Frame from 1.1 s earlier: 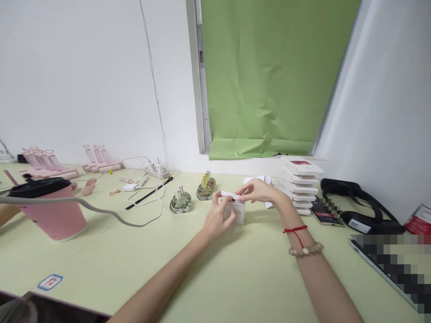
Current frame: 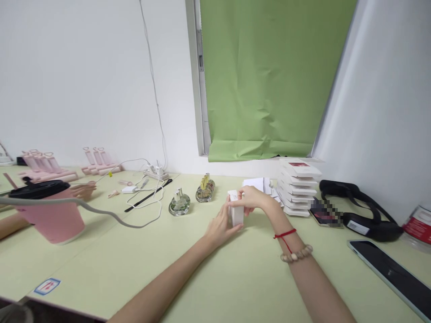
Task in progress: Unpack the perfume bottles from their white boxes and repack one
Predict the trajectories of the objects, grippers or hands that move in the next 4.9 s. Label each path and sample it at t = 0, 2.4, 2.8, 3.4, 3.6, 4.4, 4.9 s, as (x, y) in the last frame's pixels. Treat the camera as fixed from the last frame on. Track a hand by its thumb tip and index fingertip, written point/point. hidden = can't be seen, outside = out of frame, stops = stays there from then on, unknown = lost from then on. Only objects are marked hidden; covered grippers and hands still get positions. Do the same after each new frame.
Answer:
white perfume box with green picture: (236, 209) (231, 176) (235, 178) stops
left hand: (241, 225)/(231, 198) (226, 183)/(223, 178) (227, 193)/(228, 193) (231, 217)/(233, 218) (231, 228)/(234, 228) (227, 254)/(234, 253) (229, 256)/(235, 256)

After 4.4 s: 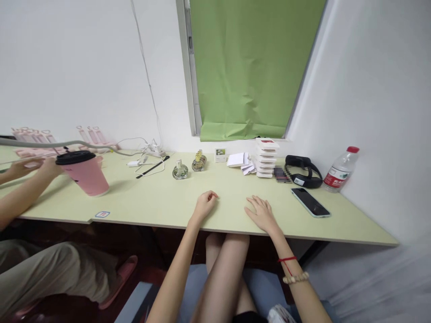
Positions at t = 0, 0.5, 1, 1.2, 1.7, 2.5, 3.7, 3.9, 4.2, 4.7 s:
left hand: (213, 197)/(217, 198) (214, 198)/(218, 200) (212, 193)/(213, 189) (213, 196)/(214, 195) (216, 200)/(218, 201) (216, 198)/(219, 200) (217, 202)/(220, 204) (217, 200)/(220, 203) (219, 202)/(220, 203) (227, 196)/(227, 198)
right hand: (246, 208)/(247, 200) (247, 208)/(247, 201) (249, 209)/(250, 199) (249, 209)/(253, 197) (249, 210)/(249, 206) (250, 209)/(249, 205) (250, 209)/(248, 205) (249, 208)/(247, 204) (246, 207)/(245, 203) (265, 162)/(262, 154)

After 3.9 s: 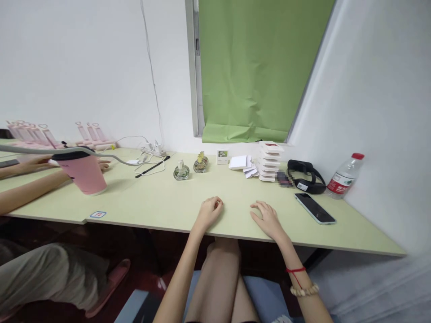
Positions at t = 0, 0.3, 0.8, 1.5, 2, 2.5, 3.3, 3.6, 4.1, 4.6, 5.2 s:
white perfume box with red picture: (271, 146) (271, 146) (267, 148) (221, 165) (224, 176) (221, 174) (225, 174) (225, 175) (228, 175) (228, 177) (224, 174)
left hand: (220, 203)/(223, 206) (222, 204)/(223, 206) (230, 199)/(230, 201) (228, 187)/(219, 175) (226, 184)/(223, 168) (213, 176)/(217, 171) (222, 183)/(223, 181) (222, 183)/(223, 182) (225, 184)/(227, 180) (225, 187)/(227, 182) (222, 182)/(221, 183)
right hand: (253, 212)/(251, 208) (250, 211)/(249, 207) (270, 165)/(266, 156) (236, 174)/(230, 163) (234, 183)/(229, 183) (238, 174)/(237, 175) (240, 181)/(238, 173) (241, 181)/(239, 174) (243, 179)/(243, 167) (242, 182)/(239, 172) (241, 180)/(238, 173)

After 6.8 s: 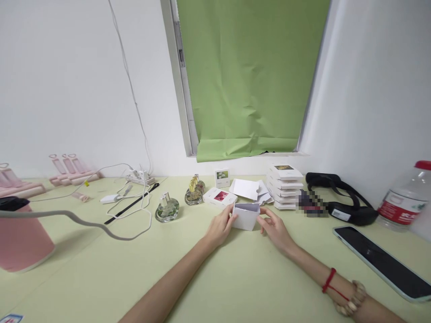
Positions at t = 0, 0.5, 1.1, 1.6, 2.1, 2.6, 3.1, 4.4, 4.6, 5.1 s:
white perfume box with red picture: (220, 196) (220, 196) (220, 196) (220, 196) (220, 196) (232, 210) (232, 212) (232, 218) stops
white folded cardboard insert: (246, 216) (257, 219) (253, 214) (258, 213) (264, 214) (269, 217) (262, 216) (257, 221) (258, 217) (258, 216)
left hand: (235, 214)/(237, 208) (244, 224)/(245, 209) (242, 220)/(244, 205) (242, 222)/(246, 209) (245, 226)/(237, 198) (238, 222)/(236, 212) (241, 221)/(231, 207) (230, 209)/(233, 206) (230, 209)/(234, 207) (239, 223)/(236, 209)
right hand: (258, 216)/(255, 211) (259, 220)/(251, 215) (263, 209)/(256, 211) (257, 217)/(267, 198) (276, 204)/(265, 205) (281, 202)/(268, 203) (272, 203)/(260, 211) (266, 212)/(259, 212) (266, 212)/(262, 209) (262, 213)/(266, 206)

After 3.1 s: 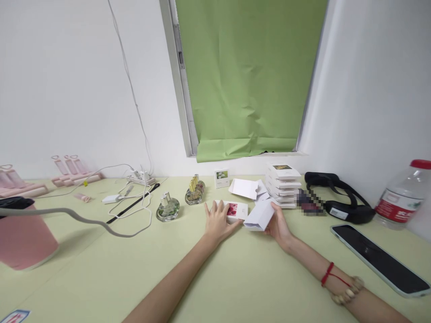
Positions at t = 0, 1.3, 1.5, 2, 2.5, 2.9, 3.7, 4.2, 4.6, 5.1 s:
left hand: (240, 220)/(231, 206) (230, 209)/(232, 206) (230, 209)/(233, 207) (238, 222)/(235, 208) (238, 220)/(237, 207) (240, 221)/(239, 208) (245, 232)/(242, 209) (237, 235)/(245, 212) (232, 234)/(244, 209) (238, 225)/(243, 207)
right hand: (270, 203)/(259, 210) (264, 211)/(258, 211) (265, 211)/(261, 208) (261, 212)/(264, 205) (260, 215)/(267, 201) (257, 218)/(264, 203) (255, 218)/(259, 204) (256, 217)/(260, 206) (257, 216)/(261, 202) (257, 215)/(262, 202)

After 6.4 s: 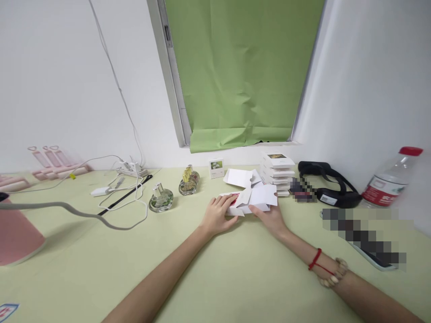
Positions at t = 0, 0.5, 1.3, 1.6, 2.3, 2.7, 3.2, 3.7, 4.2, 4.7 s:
white perfume box with red picture: (234, 202) (242, 204) (241, 209) (242, 207) (242, 209) (246, 201) (264, 197) (250, 204) (248, 204) (242, 201)
white folded cardboard insert: (260, 197) (254, 195) (240, 191) (241, 188) (241, 191) hidden hidden hidden hidden hidden
left hand: (237, 216)/(239, 196) (241, 214)/(241, 198) (232, 201)/(226, 184) (233, 203)/(234, 193) (232, 205)/(234, 196) (227, 201)/(222, 186) (237, 209)/(241, 201) (245, 222)/(239, 195) (247, 224)/(244, 201) (221, 207)/(213, 182)
right hand: (250, 205)/(264, 185) (248, 211)/(252, 188) (249, 207)/(250, 190) (250, 207)/(251, 191) (247, 211)/(257, 188) (251, 198)/(248, 196) (259, 198)/(249, 201) (256, 194)/(245, 202) (248, 203)/(242, 213) (243, 211)/(243, 204)

